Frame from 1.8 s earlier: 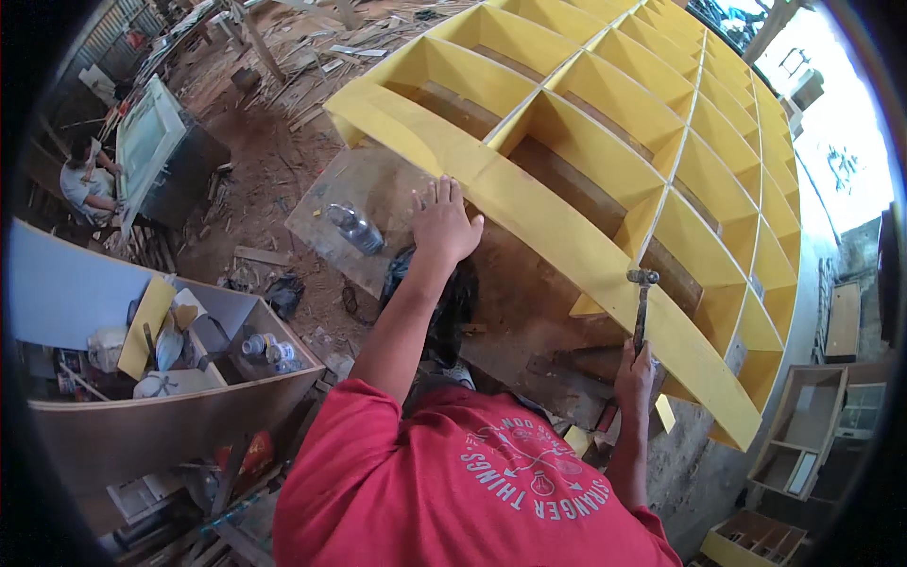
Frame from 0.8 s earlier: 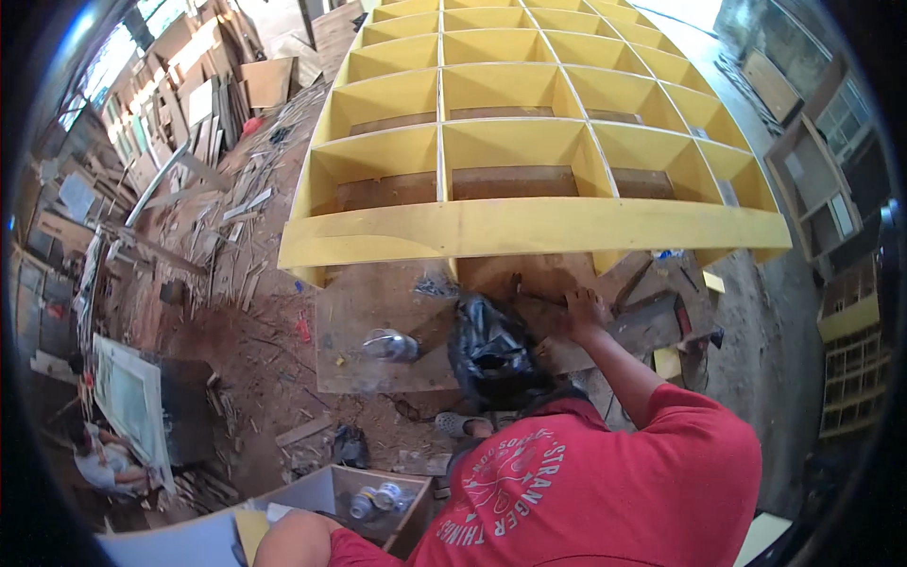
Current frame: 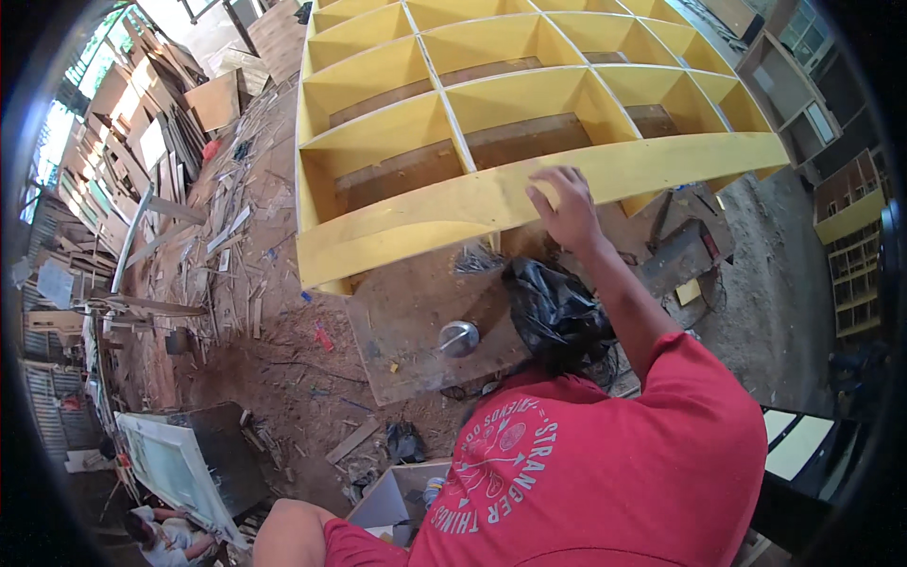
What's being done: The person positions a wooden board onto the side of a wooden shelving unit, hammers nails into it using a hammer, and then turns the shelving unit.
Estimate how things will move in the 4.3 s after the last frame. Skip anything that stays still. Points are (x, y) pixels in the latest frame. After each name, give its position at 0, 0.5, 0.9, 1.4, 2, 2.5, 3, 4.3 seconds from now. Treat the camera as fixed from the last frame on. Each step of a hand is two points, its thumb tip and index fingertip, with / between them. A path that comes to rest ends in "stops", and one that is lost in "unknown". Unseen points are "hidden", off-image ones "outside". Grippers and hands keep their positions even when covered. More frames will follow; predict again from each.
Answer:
yellow wooden shelving unit: (510, 99) (506, 99) (509, 85) (494, 81) (495, 73) (474, 66) (472, 48) (472, 48)
left hand: (349, 440)/(313, 391) (265, 358)/(247, 292) (276, 256)/(270, 231) (318, 246)/(312, 240) (320, 259)/(319, 252) (336, 297)/(330, 283) (346, 404)/(347, 404) (288, 372)/(291, 369)
right hand: (533, 193)/(536, 180) (510, 156)/(529, 172) (518, 153)/(537, 170) (517, 149)/(543, 170) (520, 144)/(550, 166) (577, 141)/(570, 129) (358, 140)/(358, 104) (333, 228)/(346, 220)

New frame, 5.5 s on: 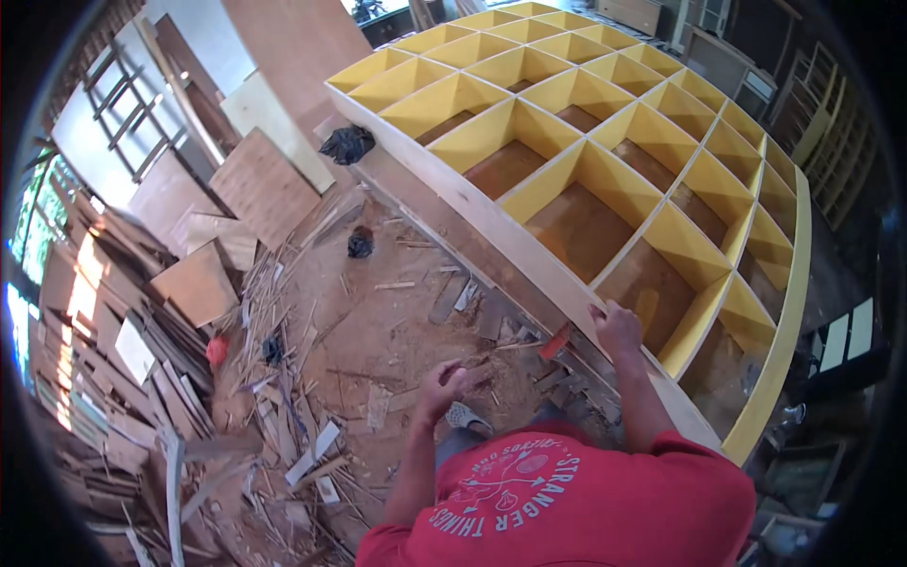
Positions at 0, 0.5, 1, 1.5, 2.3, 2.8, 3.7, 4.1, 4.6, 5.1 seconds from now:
small black plastic bag: (347, 143) (347, 143) (347, 143) (363, 153) (409, 253) (413, 257) (481, 418) (560, 478) (626, 475) (677, 495)
orange-handled try square: (556, 343) (556, 343) (556, 343) (556, 343) (556, 343) (556, 343) (556, 343) (549, 351) (561, 377) (721, 467)
left hand: (464, 370)/(463, 361) (471, 228)/(473, 207) (466, 206)/(475, 190) (360, 152)/(356, 146) (353, 122)/(365, 123) (377, 153)/(380, 150) (532, 338)/(563, 339) (544, 350)/(570, 353) (565, 363)/(570, 374) (708, 474)/(696, 474)
right hand: (590, 306)/(608, 311) (587, 319)/(623, 333) (595, 350)/(618, 349) (422, 210)/(428, 209) (404, 249)/(420, 254) (408, 256)/(425, 259) (469, 415)/(491, 418) (553, 483)/(573, 490) (630, 472)/(643, 469) (681, 498)/(692, 488)

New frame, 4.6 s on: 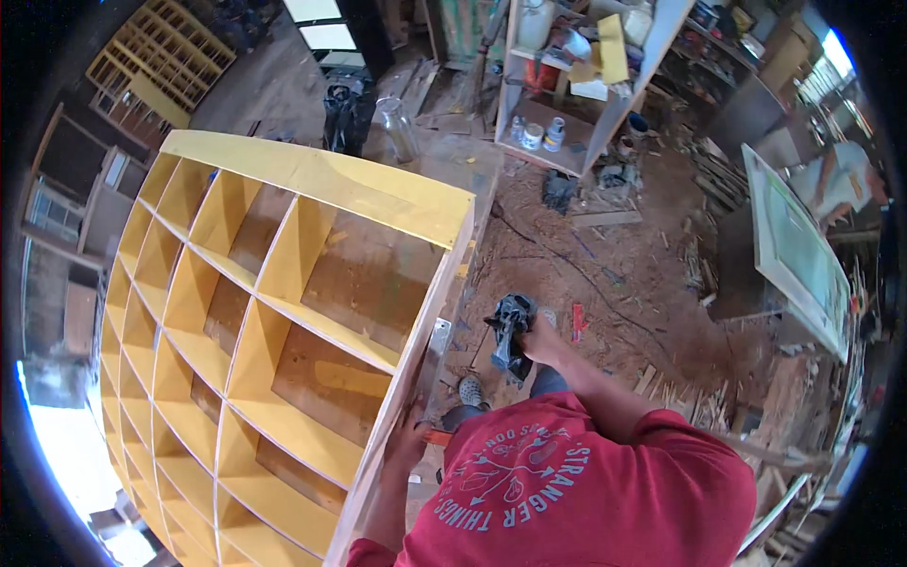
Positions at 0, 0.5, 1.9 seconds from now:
small black plastic bag: (512, 332) (545, 218) (431, 179)
orange-handled try square: (438, 438) (472, 256) (409, 168)
left hand: (424, 436)/(431, 426) (486, 276)/(489, 280) (415, 186)/(408, 191)
right hand: (507, 334)/(499, 318) (520, 255)/(505, 244) (432, 215)/(432, 166)

